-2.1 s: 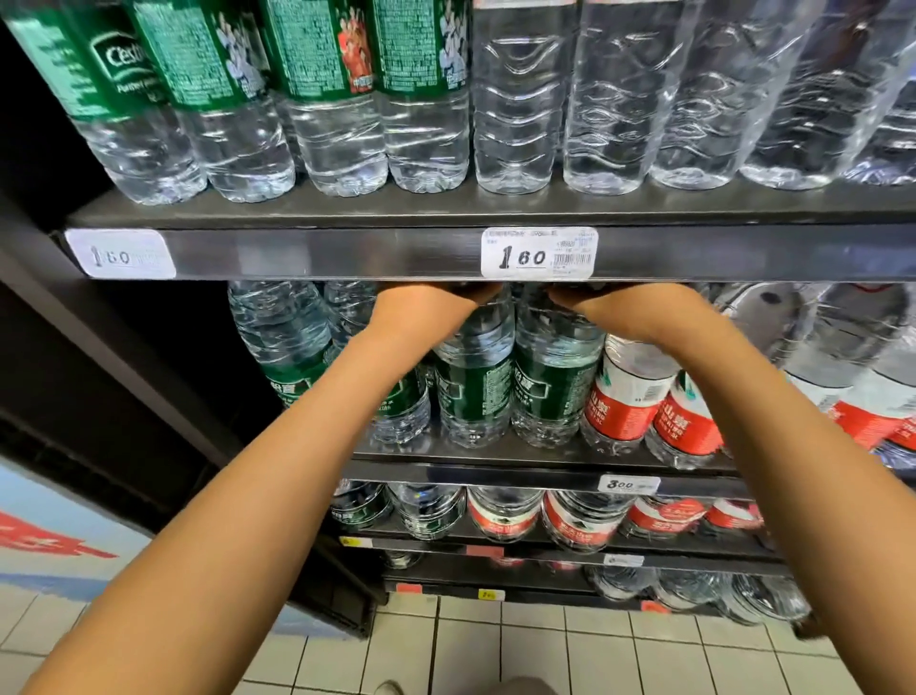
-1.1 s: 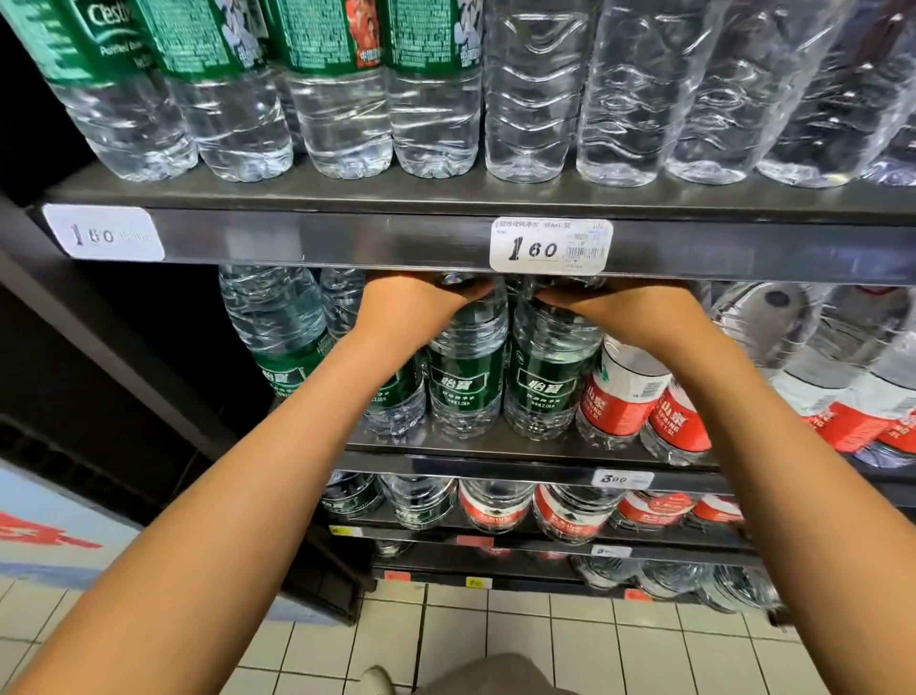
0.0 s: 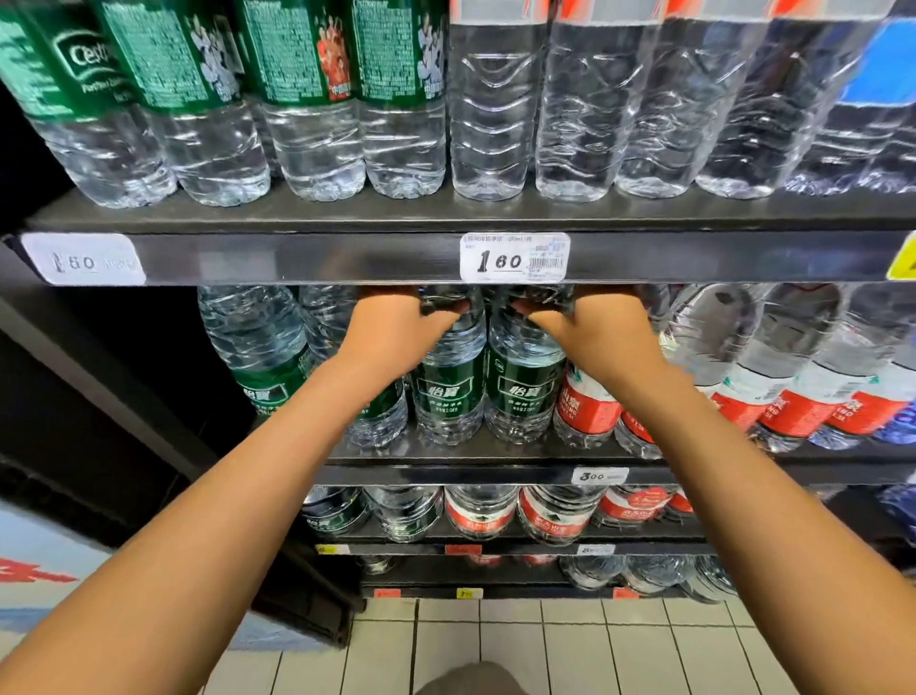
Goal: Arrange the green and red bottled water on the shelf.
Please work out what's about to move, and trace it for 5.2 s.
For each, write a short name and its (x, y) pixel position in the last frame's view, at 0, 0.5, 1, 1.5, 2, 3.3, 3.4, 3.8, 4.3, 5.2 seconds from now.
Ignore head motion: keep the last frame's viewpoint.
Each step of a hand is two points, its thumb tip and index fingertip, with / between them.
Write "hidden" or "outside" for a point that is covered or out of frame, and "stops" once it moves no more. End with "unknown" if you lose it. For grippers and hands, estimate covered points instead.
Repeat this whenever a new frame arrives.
large green-label water bottle: (524, 370) (549, 380) stops
large red-label water bottle: (588, 390) (588, 390) (588, 390) (600, 370) (608, 371) (614, 374) (614, 374) (621, 373) (613, 373) (632, 373)
large red-label water bottle: (690, 351) (690, 351) (690, 351) (703, 371) (712, 373) (711, 374) (711, 374) (713, 374) (716, 375) (725, 375)
left hand: (457, 305)/(412, 337) (504, 360)/(488, 324) (659, 306)/(620, 322) (662, 299)/(620, 281) (665, 323)/(617, 336) (675, 308)/(608, 298) (675, 310)/(604, 307) (654, 314)/(606, 339) (657, 304)/(592, 313) (656, 310)/(609, 340)
right hand: (529, 310)/(587, 341) (673, 359)/(716, 317) (717, 318)/(752, 317) (716, 314)/(731, 295) (719, 312)/(733, 289) (710, 307)/(719, 296) (709, 304)/(717, 282) (706, 307)/(714, 274) (704, 306)/(712, 276) (710, 308)/(719, 284)

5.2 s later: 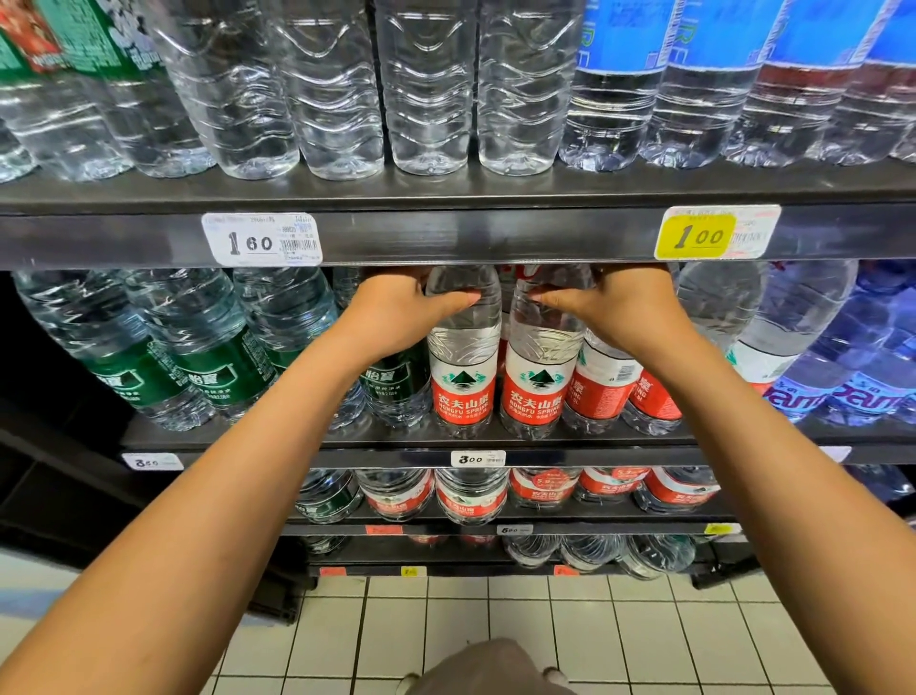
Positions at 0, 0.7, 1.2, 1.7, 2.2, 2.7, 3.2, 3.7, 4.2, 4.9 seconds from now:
large red-label water bottle: (541, 358) (509, 336) stops
large red-label water bottle: (603, 377) (603, 377) (617, 354) (619, 355) (617, 354) (622, 355) (625, 358) stops
large red-label water bottle: (707, 324) (707, 324) (721, 353) (706, 354) (709, 353) stops
left hand: (475, 292)/(432, 324) (615, 300)/(591, 287) (667, 284)/(642, 277) (684, 282)/(659, 250) (670, 271)/(654, 250) (682, 283)/(651, 268) (688, 295)/(635, 282) (687, 289)/(639, 276) (687, 290)/(632, 290) (686, 286)/(636, 267)
right hand: (533, 290)/(556, 265) (743, 310)/(769, 287) (733, 286)/(768, 301) (709, 284)/(735, 285) (715, 289)/(727, 264) (722, 284)/(730, 259) (720, 290)/(725, 273) (721, 293)/(732, 273) (720, 288)/(728, 279) (719, 288)/(740, 283)

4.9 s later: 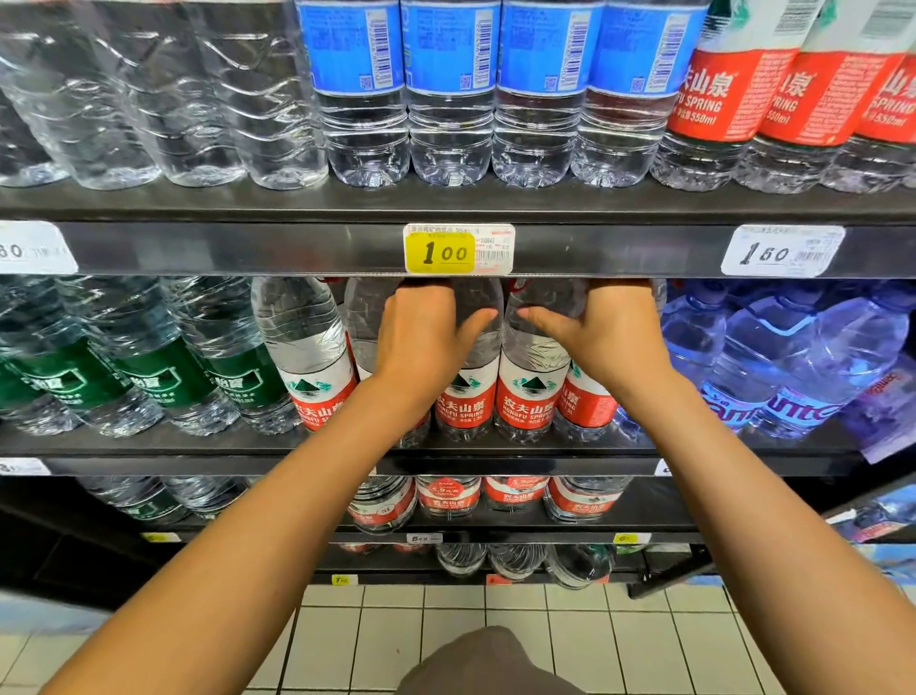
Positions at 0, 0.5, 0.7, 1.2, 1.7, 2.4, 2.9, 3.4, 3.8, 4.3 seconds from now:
large red-label water bottle: (534, 364) (533, 364) (532, 365) (506, 343) stops
large red-label water bottle: (585, 393) (585, 393) (585, 393) (585, 393) (585, 393) (690, 366) (675, 361) (666, 365) (660, 364) (659, 364)
blue-tinted Ganten water bottle: (684, 341) (684, 341) (684, 341) (684, 341) (684, 341) (684, 341) (733, 365) (721, 365) stops
left hand: (493, 299)/(456, 280) (493, 303)/(447, 299) (493, 306)/(446, 305) (470, 343)/(447, 301) (618, 366)/(598, 323) (659, 300)/(636, 276) (658, 303)/(641, 287) (676, 301)/(632, 281) (664, 306)/(636, 292) (686, 307)/(635, 286)
right hand: (522, 302)/(557, 298) (532, 304)/(556, 301) (531, 304)/(552, 294) (597, 327)/(630, 295) (701, 359)/(725, 319) (672, 336)/(723, 342) (695, 345)/(711, 309) (683, 348)/(707, 320) (680, 337)/(702, 304) (678, 342)/(702, 300)

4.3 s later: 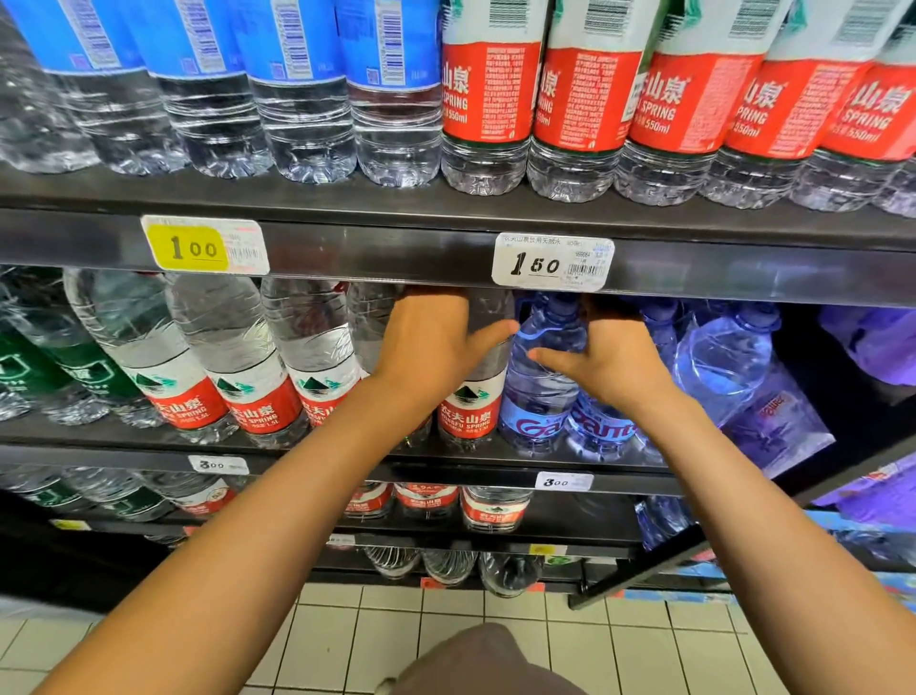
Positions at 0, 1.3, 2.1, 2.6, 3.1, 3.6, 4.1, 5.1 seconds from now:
blue-tinted Ganten water bottle: (605, 417) (605, 417) (605, 417) (605, 417) (605, 417) (605, 417) (631, 388) (633, 385)
left hand: (512, 317)/(478, 293) (486, 317)/(463, 316) (493, 313)/(464, 310) (491, 316)/(455, 321) (485, 337)/(450, 304) (638, 380)/(627, 335) (664, 356)/(635, 322) (683, 373)/(635, 351)
right hand: (531, 352)/(565, 310) (530, 353)/(573, 331) (531, 355)/(575, 344) (531, 355)/(577, 345) (556, 358)/(595, 333) (739, 359)/(782, 343) (713, 358)/(762, 364) (717, 360)/(744, 362)

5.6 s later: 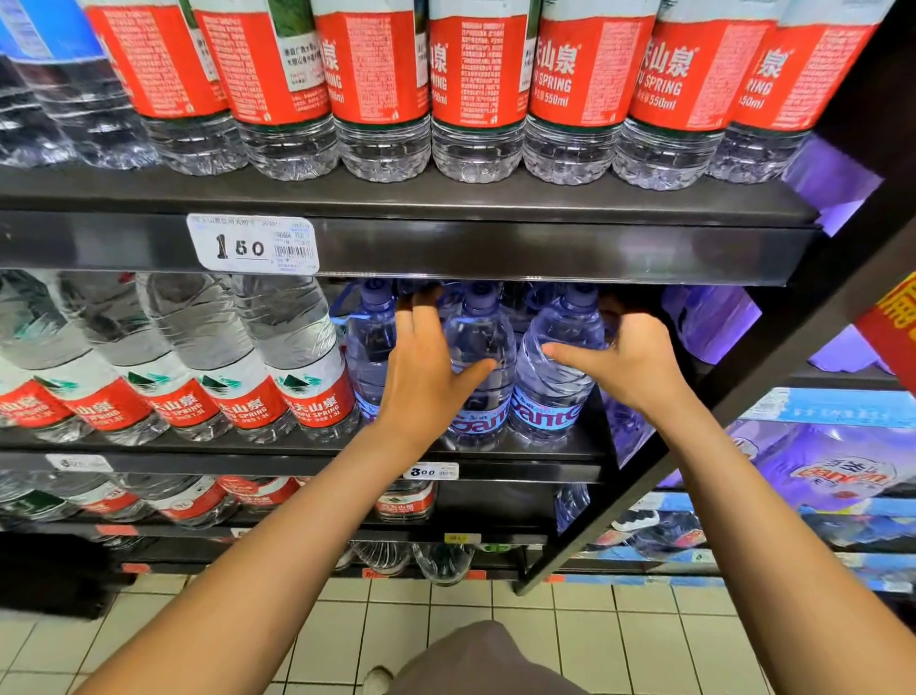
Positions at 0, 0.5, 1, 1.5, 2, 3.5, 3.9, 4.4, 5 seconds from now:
left hand: (490, 361)/(444, 314) (500, 367)/(450, 337) (497, 364)/(456, 339) (495, 364)/(474, 347) (501, 367)/(467, 340) (492, 352)/(460, 335) (488, 350)/(458, 335) (489, 353)/(457, 339) (485, 356)/(455, 320)
right hand: (548, 347)/(585, 357) (547, 351)/(577, 354) (543, 348)/(575, 341) (551, 349)/(570, 331) (543, 348)/(580, 343) (543, 345)/(566, 335) (543, 345)/(562, 335) (543, 347)/(566, 337) (557, 355)/(593, 329)

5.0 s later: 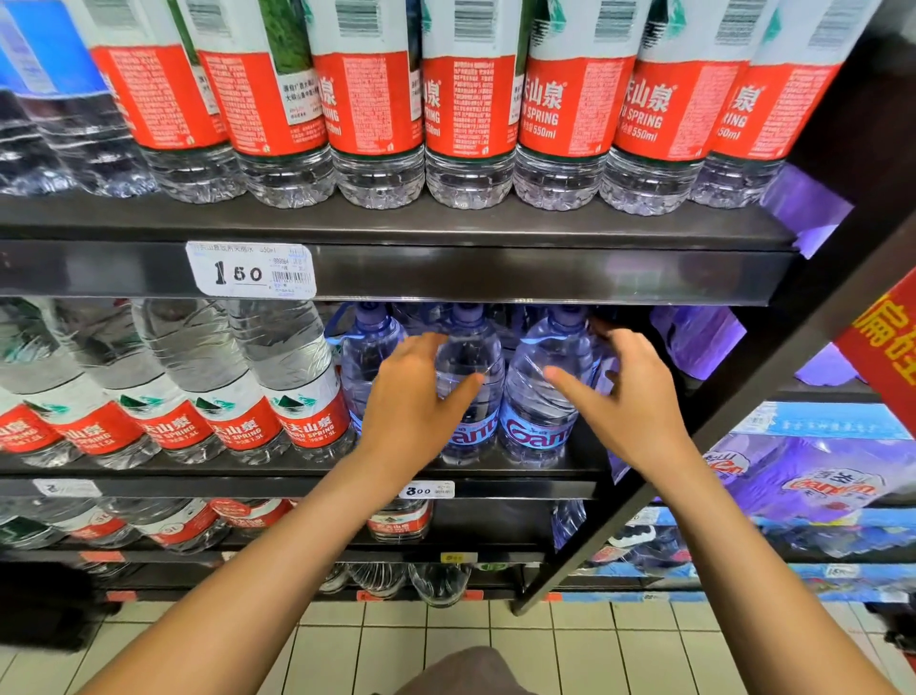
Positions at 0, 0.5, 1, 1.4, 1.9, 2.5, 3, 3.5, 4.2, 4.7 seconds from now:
small red-cap water bottle: (155, 75) (155, 75) (155, 75) (155, 75) (155, 75) (226, 57) (231, 53) (252, 55) (239, 55) (226, 51)
small red-cap water bottle: (265, 79) (265, 79) (265, 79) (265, 79) (265, 79) (349, 78) (369, 79) (389, 77) (379, 76) (369, 74)
left hand: (479, 375)/(449, 339) (496, 320)/(473, 280) outside outside outside outside outside outside outside outside
right hand: (550, 373)/(584, 347) (632, 306)/(635, 240) outside outside outside outside outside outside outside outside

